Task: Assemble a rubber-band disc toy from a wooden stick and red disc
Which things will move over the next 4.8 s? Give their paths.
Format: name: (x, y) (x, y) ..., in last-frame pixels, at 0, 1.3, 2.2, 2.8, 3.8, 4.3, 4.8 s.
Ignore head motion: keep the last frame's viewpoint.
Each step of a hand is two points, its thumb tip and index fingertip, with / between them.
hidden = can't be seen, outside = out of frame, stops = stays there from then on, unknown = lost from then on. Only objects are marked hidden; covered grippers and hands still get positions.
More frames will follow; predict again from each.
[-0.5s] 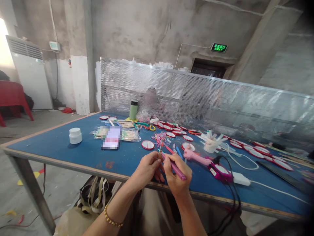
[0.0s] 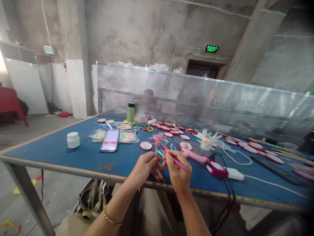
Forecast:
pink marker pen: (177, 161) (171, 165) stops
right hand: (167, 155)/(165, 153) (164, 159)/(161, 157) stops

